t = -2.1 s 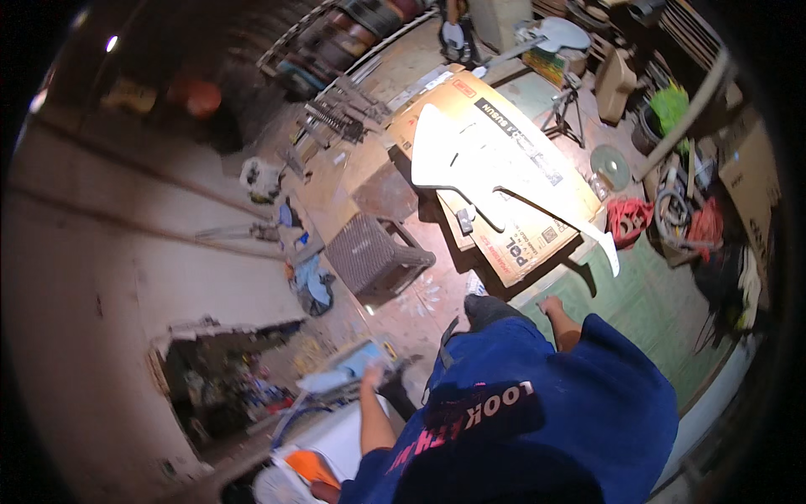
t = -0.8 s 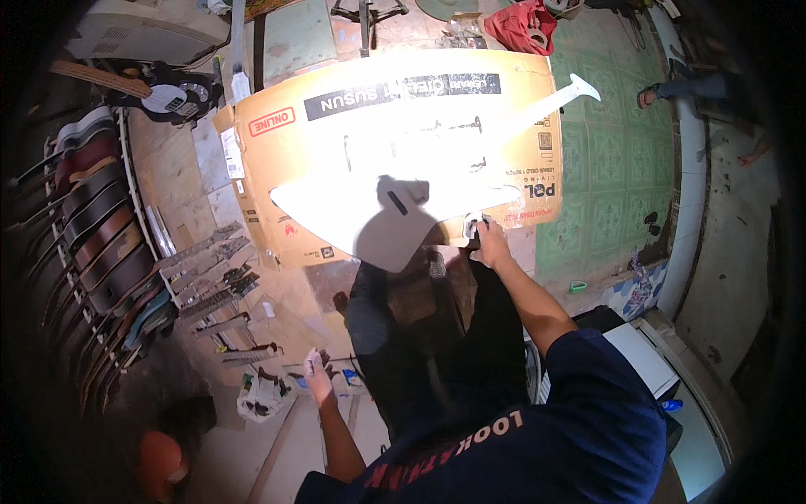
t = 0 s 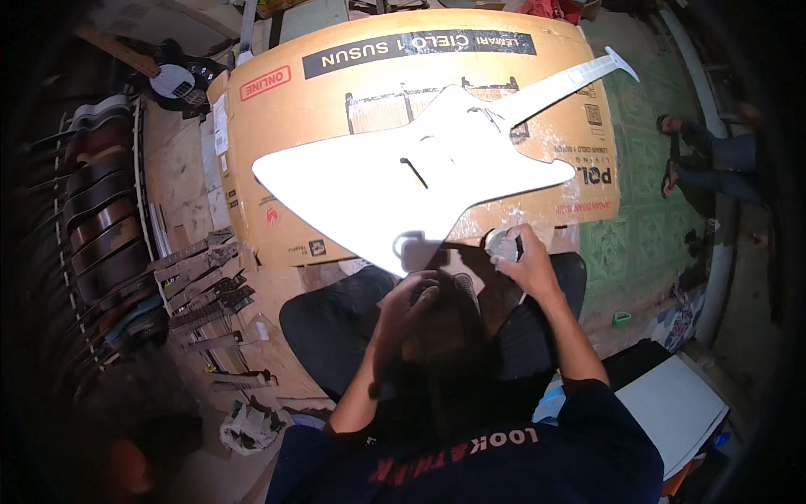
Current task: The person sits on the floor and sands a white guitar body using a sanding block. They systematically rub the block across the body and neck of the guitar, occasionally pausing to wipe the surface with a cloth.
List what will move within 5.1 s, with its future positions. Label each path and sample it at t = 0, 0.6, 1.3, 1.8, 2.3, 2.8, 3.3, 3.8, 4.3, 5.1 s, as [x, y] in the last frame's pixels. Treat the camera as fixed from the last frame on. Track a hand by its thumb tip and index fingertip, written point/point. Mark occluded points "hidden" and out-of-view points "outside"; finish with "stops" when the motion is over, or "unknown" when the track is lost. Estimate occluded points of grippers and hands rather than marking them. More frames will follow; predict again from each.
grey sanding block: [502, 244] [455, 329] [454, 312] [466, 302] stops
left hand: [434, 294]/[431, 275] [449, 320]/[442, 297] [442, 295]/[425, 276] [358, 213]/[315, 197] [379, 219]/[330, 193] [412, 222]/[358, 191] [458, 197]/[416, 170] [452, 189]/[405, 164] [450, 185]/[403, 165] [459, 210]/[422, 179]
right hand: [496, 264]/[512, 242] [455, 290]/[455, 288] [446, 304]/[453, 285] [454, 295]/[467, 276] [452, 300]/[462, 282] [445, 298]/[456, 277] [441, 302]/[451, 281] [439, 301]/[449, 280] [440, 305]/[450, 284] [445, 300]/[454, 279]

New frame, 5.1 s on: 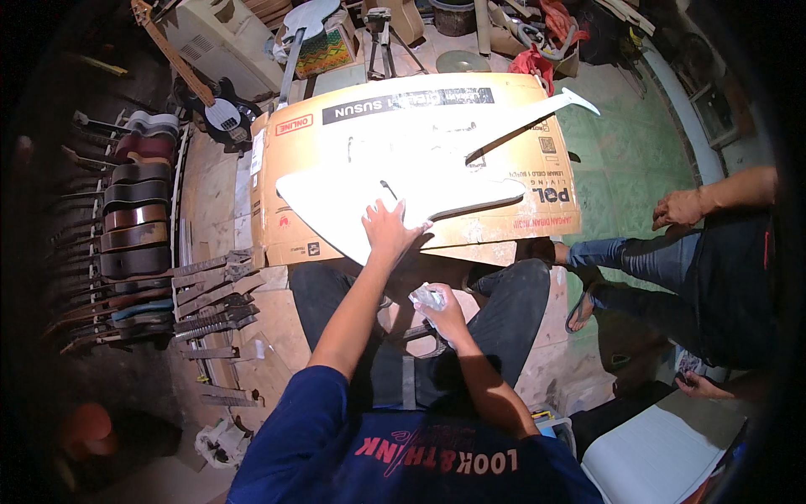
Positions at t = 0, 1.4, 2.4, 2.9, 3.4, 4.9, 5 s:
grey sanding block: [428, 299] [428, 256] [422, 216] [380, 236] [419, 214] [449, 184] [467, 175]
left hand: [428, 226]/[400, 203] [394, 254]/[387, 240] [357, 215]/[327, 197] [363, 221]/[323, 198] stops
right hand: [416, 306]/[426, 290] [420, 262]/[431, 241] [422, 226]/[417, 216] [389, 245]/[383, 234] [423, 222]/[418, 210] [445, 204]/[439, 189] [462, 192]/[459, 177]

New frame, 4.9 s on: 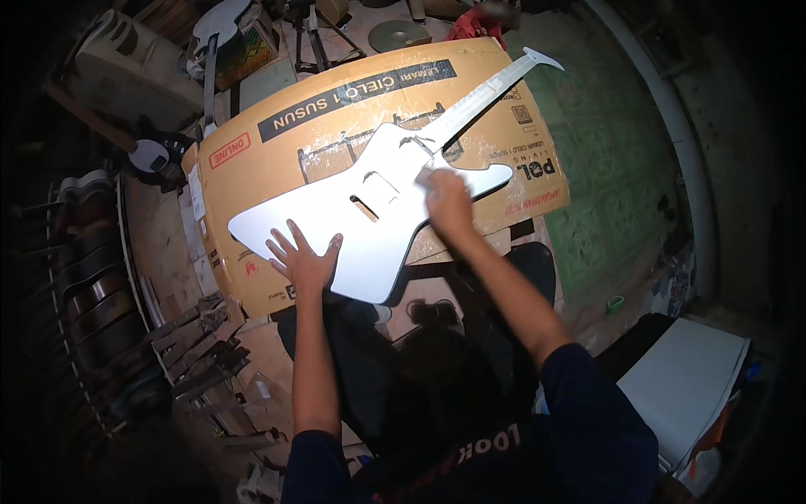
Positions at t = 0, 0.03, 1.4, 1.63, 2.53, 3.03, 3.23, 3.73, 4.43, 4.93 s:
grey sanding block: [428, 180] [447, 166] [425, 188] [460, 154] [364, 270] [368, 277] [403, 226] [372, 245] [363, 251] [360, 264]
right hand: [428, 203]/[418, 188] [445, 186]/[438, 170] [433, 199]/[429, 178] [456, 172]/[455, 156] [381, 271]/[363, 261] [379, 287]/[363, 274] [413, 241]/[402, 227] [385, 256]/[373, 242] [377, 261]/[362, 248] [371, 276]/[356, 263]

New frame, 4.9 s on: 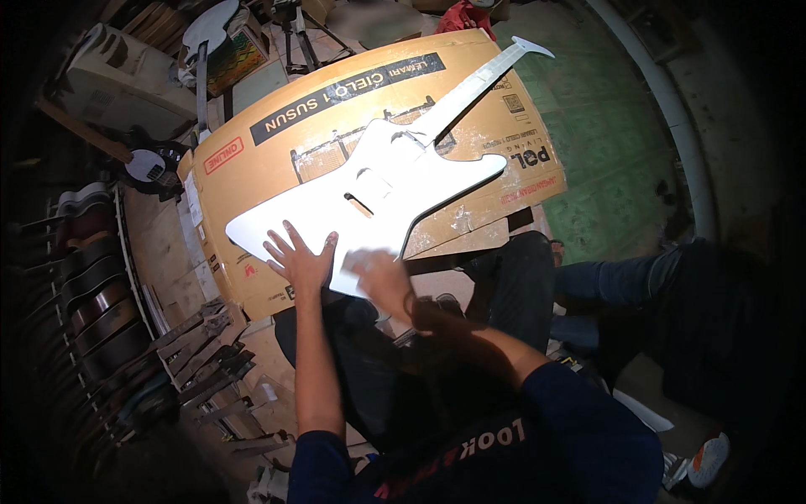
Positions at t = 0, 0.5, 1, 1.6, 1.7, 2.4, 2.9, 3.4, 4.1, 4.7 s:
grey sanding block: [356, 262] [536, 161] [533, 186] [704, 369] [711, 374] [716, 379] [712, 375] [721, 384] [518, 311] [499, 298]
left hand: [332, 239]/[281, 228] [330, 236]/[282, 231] [457, 199]/[420, 170] [426, 207]/[401, 178] unknown
right hand: [368, 274]/[353, 261] [528, 166]/[540, 157] [519, 188]/[540, 181] [707, 365]/[710, 378] [716, 372]/[716, 387] [726, 380]/[721, 376] [726, 374]/[722, 371] [729, 383]/[720, 398] [527, 313]/[519, 275] [507, 297]/[492, 270]

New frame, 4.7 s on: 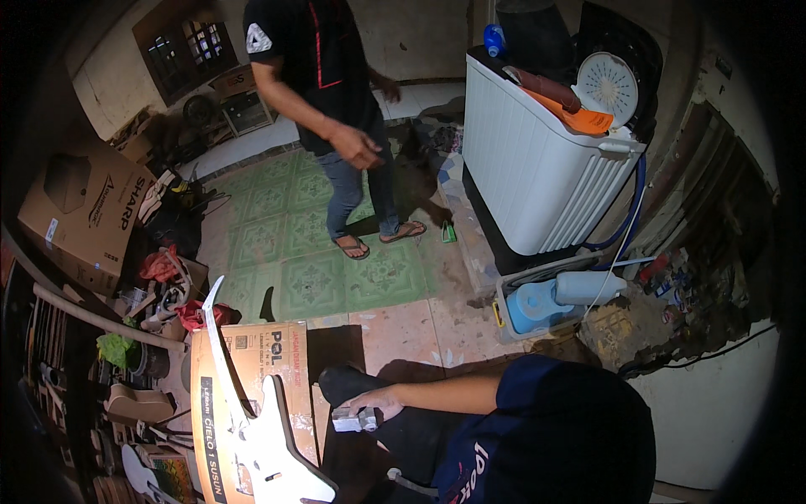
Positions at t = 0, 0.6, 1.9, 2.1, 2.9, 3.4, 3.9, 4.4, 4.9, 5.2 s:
grey sanding block: [354, 420] [354, 419] [353, 418] [353, 418] [350, 422] [362, 412] [362, 392] [342, 390] [280, 453] [294, 452]
right hand: [350, 416]/[333, 418] [348, 417]/[332, 419] [349, 417]/[333, 417] [348, 416]/[332, 417] [346, 420]/[328, 420] [360, 402]/[341, 403] [357, 385]/[339, 387] [332, 391]/[322, 397] [266, 455]/[268, 452] [293, 453]/[285, 446]

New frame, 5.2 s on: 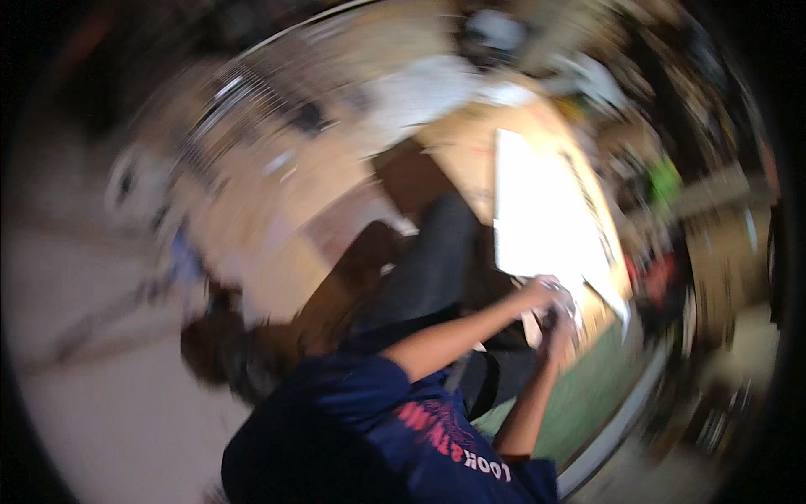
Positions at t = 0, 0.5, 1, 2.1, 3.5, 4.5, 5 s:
grey sanding block: [558, 304] [521, 342] [514, 321] [531, 333] [518, 323] [513, 320] [510, 317]
left hand: [562, 298]/[562, 294] [528, 332]/[522, 331] [516, 311]/[515, 309] [532, 316]/[525, 318] [512, 303]/[515, 305] stops
right hand: [561, 306]/[562, 298] [518, 338]/[529, 336] [509, 320]/[528, 318] [528, 333]/[544, 329] [520, 329]/[536, 328] [511, 325]/[526, 324] [511, 325]/[524, 323]

